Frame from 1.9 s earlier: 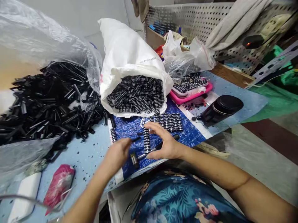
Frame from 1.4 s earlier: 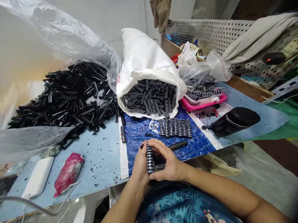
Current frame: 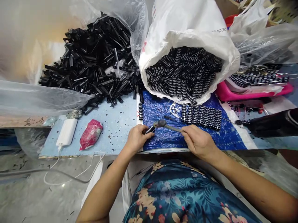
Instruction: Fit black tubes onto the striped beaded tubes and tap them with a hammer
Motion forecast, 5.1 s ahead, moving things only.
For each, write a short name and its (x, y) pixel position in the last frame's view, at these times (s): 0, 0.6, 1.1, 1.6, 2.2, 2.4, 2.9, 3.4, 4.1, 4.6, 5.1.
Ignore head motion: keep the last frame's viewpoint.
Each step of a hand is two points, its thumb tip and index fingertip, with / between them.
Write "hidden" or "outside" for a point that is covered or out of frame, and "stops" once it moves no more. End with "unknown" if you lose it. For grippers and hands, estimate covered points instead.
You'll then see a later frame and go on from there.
small hammer: (177, 129) (164, 145) (176, 127) (180, 131) (180, 131) (180, 131) (180, 131) (180, 131) (182, 133) (176, 137) (182, 136)
striped beaded tube: (148, 132) (149, 133) (144, 146) hidden hidden hidden hidden hidden hidden hidden hidden
black tube: (150, 129) (151, 130) (145, 145) hidden hidden hidden hidden hidden hidden hidden hidden
striped beaded tube: (141, 111) (141, 111) (141, 111) (141, 114) (159, 114) (160, 113) (164, 139) (164, 139) (150, 131) (152, 130) (123, 161)
black tube: hidden hidden hidden hidden (139, 91) (127, 101) (153, 127) (162, 131) (153, 128) (153, 127) (125, 158)
left hand: (154, 134)/(150, 131) (156, 136)/(146, 132) (142, 152)/(138, 149) (130, 116)/(129, 122) (137, 97)/(137, 98) (127, 105)/(126, 103) (154, 124)/(154, 124) (163, 132)/(163, 129) (153, 131)/(152, 129) (156, 134)/(149, 131) (127, 160)/(125, 155)
right hand: (183, 135)/(180, 132) (168, 146)/(164, 142) (180, 131)/(179, 127) (140, 126)/(134, 106) (154, 124)/(158, 107) (154, 123)/(159, 107) (161, 157)/(165, 124) (163, 157)/(169, 127) (187, 136)/(184, 133) (178, 140)/(172, 135) (185, 138)/(183, 133)

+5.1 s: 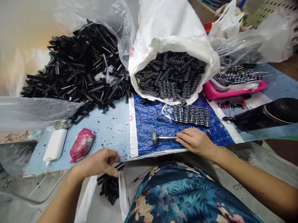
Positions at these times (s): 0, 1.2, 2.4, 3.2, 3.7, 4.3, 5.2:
small hammer: (176, 138) (176, 137) (175, 128) (168, 146) (178, 136) (184, 135) (184, 135)
striped beaded tube: (176, 113) (167, 131) (146, 133) (148, 133) (111, 193) hidden hidden
black tube: hidden hidden (148, 130) (148, 130) (112, 190) hidden hidden
striped beaded tube: hidden (181, 113) (181, 113) (181, 113) (181, 113) (179, 116) (163, 137)
black tube: hidden hidden hidden hidden hidden (108, 114) (146, 126)
right hand: (178, 139)/(176, 134) (165, 146)/(166, 117) (180, 134)/(176, 130) (174, 145)/(168, 140) (180, 135)/(179, 125) (178, 125)/(174, 106) (160, 152)/(160, 125)

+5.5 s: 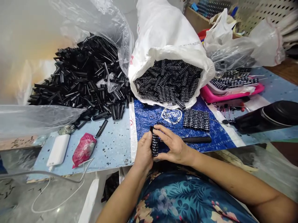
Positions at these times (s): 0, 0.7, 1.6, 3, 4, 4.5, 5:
small hammer: (185, 140) (185, 140) (163, 138) (170, 141) (170, 141) (172, 142) (163, 139)
striped beaded tube: (155, 144) (158, 146) (142, 139) hidden hidden hidden hidden
black tube: (152, 135) (155, 138) (143, 136) hidden hidden hidden hidden
striped beaded tube: (187, 118) (187, 118) (187, 118) (188, 119) (163, 143) (143, 135) (144, 135)
black tube: (101, 128) (101, 128) (101, 128) (137, 133) (163, 133) (144, 131) (142, 132)
left hand: (153, 132)/(155, 133) (157, 137)/(159, 135) (150, 142)/(143, 140) (133, 137)/(134, 136) (162, 134)/(162, 132) (146, 134)/(145, 131) (148, 138)/(142, 135)
right hand: (155, 159)/(155, 131) (158, 156)/(158, 134) (164, 142)/(162, 139) (184, 127)/(183, 108) (160, 155)/(160, 131) (174, 142)/(173, 140) (167, 142)/(162, 138)

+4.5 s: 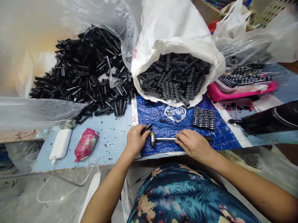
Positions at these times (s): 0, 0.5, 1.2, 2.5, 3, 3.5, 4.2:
small hammer: (175, 139) (167, 136) (170, 142) (178, 139) (178, 139) (178, 139) (163, 142)
striped beaded tube: (196, 117) (196, 117) (196, 117) (164, 139) (165, 139) (159, 135) (145, 134)
black tube: hidden hidden hidden (164, 128) (164, 131) (157, 130) (145, 130)
left hand: (149, 131)/(148, 128) (150, 135)/(144, 132) (124, 126)/(124, 125) (167, 129)/(166, 129) (168, 132)/(166, 130) (159, 132)/(157, 130) (149, 138)/(142, 134)
right hand: (177, 140)/(176, 137) (170, 140)/(166, 136) (169, 144)/(169, 139) (164, 153)/(169, 124) (161, 151)/(167, 124) (164, 153)/(166, 127) (165, 144)/(161, 140)

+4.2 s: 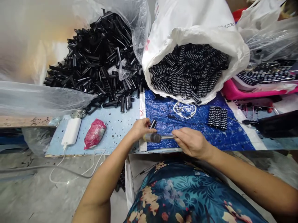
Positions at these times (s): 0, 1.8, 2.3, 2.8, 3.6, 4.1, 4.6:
small hammer: (172, 137) (195, 136) (195, 136) (195, 136) (168, 141) (180, 141) (179, 140)
striped beaded tube: (212, 116) (186, 124) (183, 133) (177, 135) (151, 128) hidden hidden
black tube: hidden (112, 106) (171, 124) (176, 127) (152, 125) hidden hidden
left hand: (157, 132)/(150, 128) (115, 104)/(110, 101) (175, 119)/(171, 122) (179, 127)/(174, 124) (158, 130)/(151, 126) (125, 118)/(124, 117) unknown
right hand: (174, 139)/(170, 134) (182, 133)/(186, 113) (178, 149)/(186, 118) (176, 149)/(184, 121) (171, 143)/(168, 138) (180, 143)/(178, 139) (211, 125)/(214, 103)

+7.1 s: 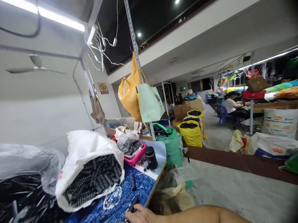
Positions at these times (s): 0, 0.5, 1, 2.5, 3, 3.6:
small hammer: hidden hidden outside outside (118, 219) (118, 219)
striped beaded tube: (133, 181) (133, 181) (133, 181) (133, 181) (133, 181) (117, 194)

